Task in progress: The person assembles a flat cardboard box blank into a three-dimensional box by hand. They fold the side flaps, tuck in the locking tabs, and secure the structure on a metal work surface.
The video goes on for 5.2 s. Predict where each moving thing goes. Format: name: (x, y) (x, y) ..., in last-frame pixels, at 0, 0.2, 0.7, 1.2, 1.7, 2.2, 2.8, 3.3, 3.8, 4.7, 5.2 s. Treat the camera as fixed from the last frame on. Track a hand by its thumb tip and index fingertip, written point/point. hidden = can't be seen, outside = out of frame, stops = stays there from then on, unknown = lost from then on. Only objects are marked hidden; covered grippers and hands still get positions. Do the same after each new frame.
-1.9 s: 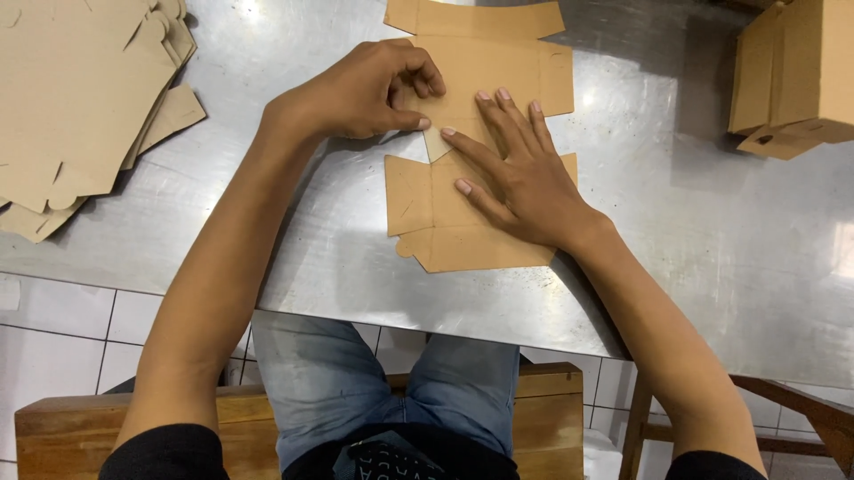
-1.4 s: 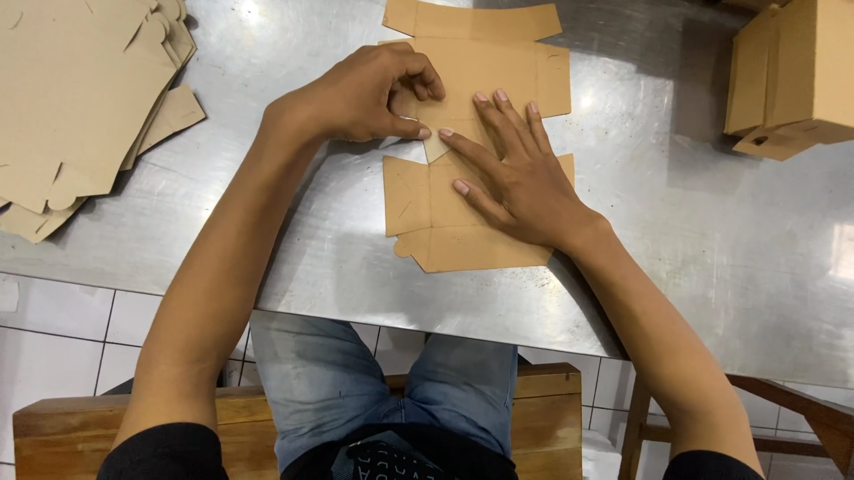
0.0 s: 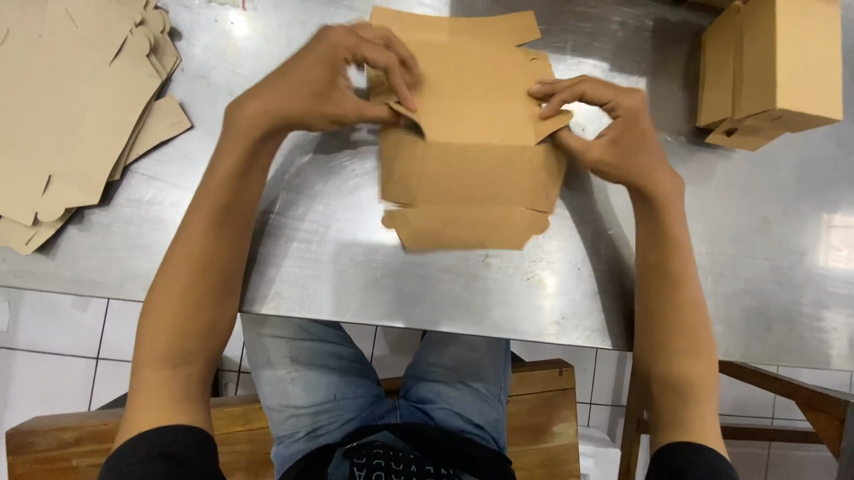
flat brown cardboard box blank: (470, 133) (479, 141) (448, 102) (438, 154) (428, 214) stops
left hand: (413, 128)/(410, 112) (417, 81)/(409, 64) (385, 76)/(368, 72) (369, 135)/(370, 144) (441, 180)/(414, 146) (469, 183)/(432, 143) (450, 185)/(431, 141) stops
right hand: (561, 121)/(544, 118) (558, 116)/(566, 107) (515, 117)/(521, 120) (518, 113)/(531, 135) (509, 160)/(520, 170) (474, 172)/(478, 158) (469, 180)/(499, 73) (486, 137)/(501, 77) (476, 188)/(494, 81) (488, 134)/(494, 89) (473, 180)/(487, 88)

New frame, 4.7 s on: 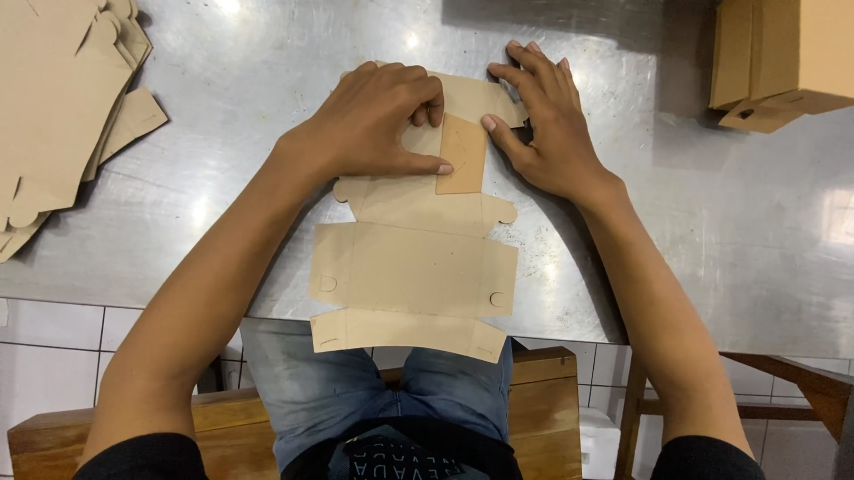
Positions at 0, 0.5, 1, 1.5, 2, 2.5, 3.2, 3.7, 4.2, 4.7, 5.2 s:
left hand: (447, 175)/(426, 127) (445, 174)/(426, 126) (446, 174)/(425, 128) (446, 175)/(425, 128) (445, 176)/(426, 128) (445, 174)/(426, 127) (445, 173)/(426, 126) (412, 123)/(390, 83) (364, 106)/(333, 80) (337, 86)/(383, 61) (386, 133)/(398, 88)
right hand: (486, 120)/(492, 70) (471, 169)/(485, 69) (474, 159)/(485, 70) (486, 119)/(487, 72) (480, 142)/(483, 78) (474, 191)/(483, 77) (473, 164)/(481, 77) (481, 128)/(483, 79) (491, 137)/(455, 102) (490, 140)/(442, 102) (443, 167)/(414, 124)

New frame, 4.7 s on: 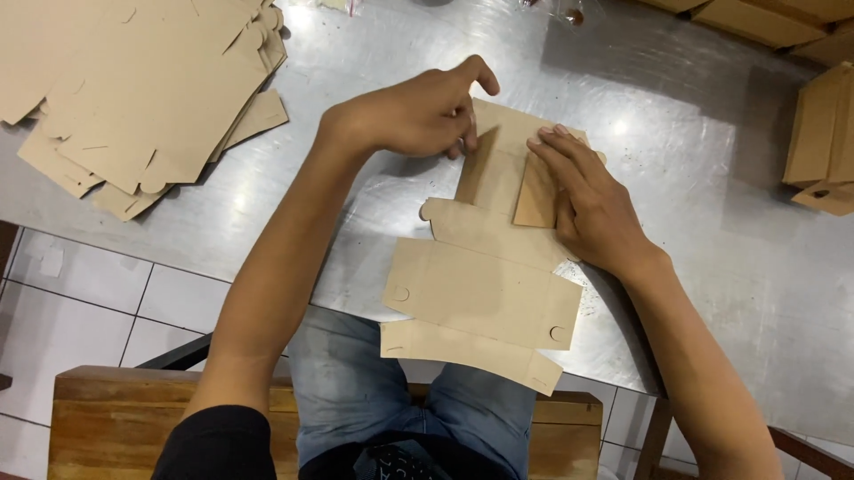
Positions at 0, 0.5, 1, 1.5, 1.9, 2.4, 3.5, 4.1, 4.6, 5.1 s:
left hand: (448, 116)/(490, 99) (476, 162)/(493, 124) (470, 152)/(478, 107) (458, 190)/(482, 110) (458, 193)/(481, 111) (467, 155)/(481, 109) (461, 177)/(484, 110) (473, 142)/(481, 107) (455, 193)/(484, 112) (450, 195)/(483, 108)
right hand: (572, 183)/(535, 143) (525, 201)/(506, 159) (522, 208)/(502, 165) (521, 207)/(502, 164) (521, 207)/(502, 164) (520, 208)/(504, 165) (521, 209)/(505, 164) (522, 208)/(505, 163) (522, 207)/(506, 163) (517, 206)/(500, 167)

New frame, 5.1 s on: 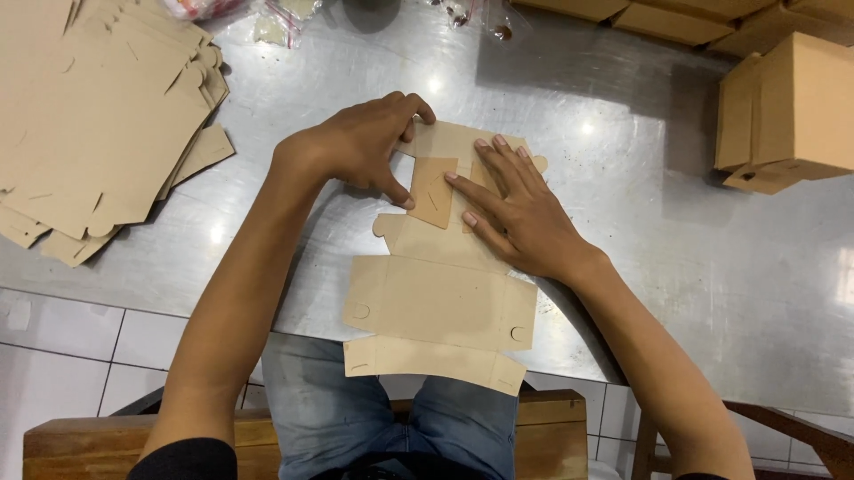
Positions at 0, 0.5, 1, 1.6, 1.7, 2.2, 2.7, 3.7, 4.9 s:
flat brown cardboard box blank: (448, 251) (449, 249) (449, 250) (449, 250) (448, 251) (449, 252) (456, 249) (503, 183) (460, 220)
left hand: (401, 211)/(425, 125) (413, 179)/(426, 126) (422, 209)/(431, 124) (432, 230)/(440, 121) (436, 230)/(441, 120) (448, 226)/(441, 123) (428, 222)/(420, 152) (413, 124)/(387, 63) (402, 277)/(464, 238)
right hand: (466, 215)/(447, 179) (470, 216)/(449, 176) (470, 217)/(449, 176) (467, 216)/(450, 178) (467, 215)/(449, 177) (472, 207)/(460, 167) (502, 185)/(500, 159) (619, 137)/(638, 117) (508, 253)/(484, 196)

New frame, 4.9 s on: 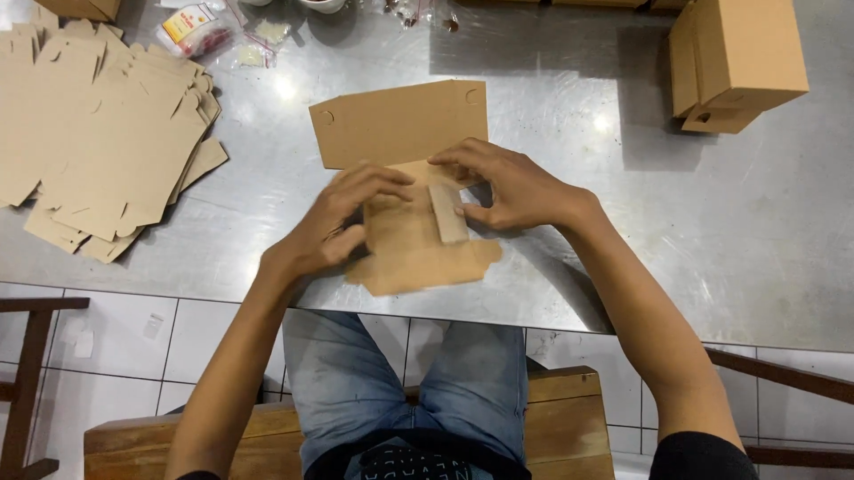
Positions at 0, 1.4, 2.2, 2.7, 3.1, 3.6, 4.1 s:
left hand: (360, 237)/(413, 199) (438, 212)/(435, 200) (442, 223)/(433, 205) (441, 224)/(442, 196) (441, 217)/(444, 193) (438, 215)/(442, 194) (350, 177)/(374, 170)
right hand: (459, 211)/(431, 163) (472, 119)/(476, 79) (454, 233)/(453, 111) (456, 209)/(459, 118) (452, 240)/(455, 121) (455, 206)/(458, 118) (457, 221)/(452, 119)

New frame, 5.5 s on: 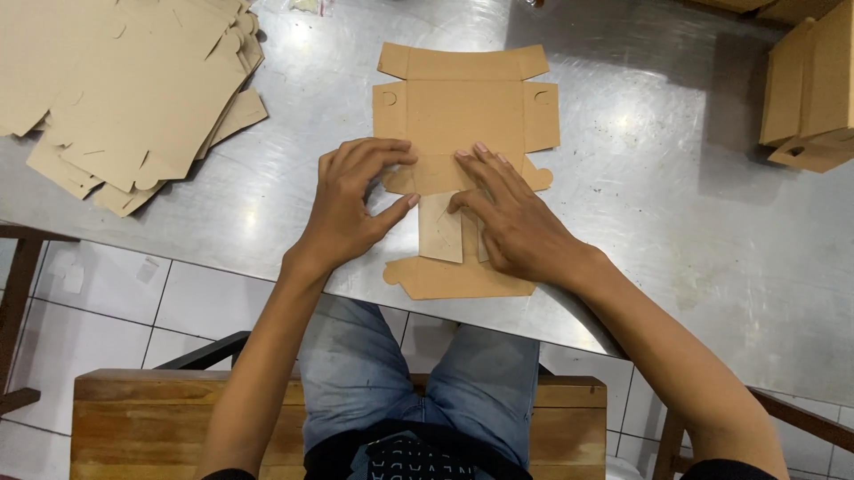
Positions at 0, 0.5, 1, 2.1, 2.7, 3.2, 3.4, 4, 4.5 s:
left hand: (418, 200)/(417, 161) (427, 237)/(427, 161) (431, 251)/(428, 162) (426, 223)/(425, 167) (430, 261)/(431, 172) (429, 244)/(429, 174) (427, 225)/(428, 171) (430, 245)/(435, 182) (429, 239)/(433, 189)
right hand: (498, 220)/(456, 207) (498, 221)/(455, 206) (498, 220)/(454, 204) (499, 213)/(458, 189) (498, 213)/(457, 187) (498, 212)/(457, 188) (498, 214)/(457, 188) (496, 213)/(457, 187) (501, 200)/(463, 184)

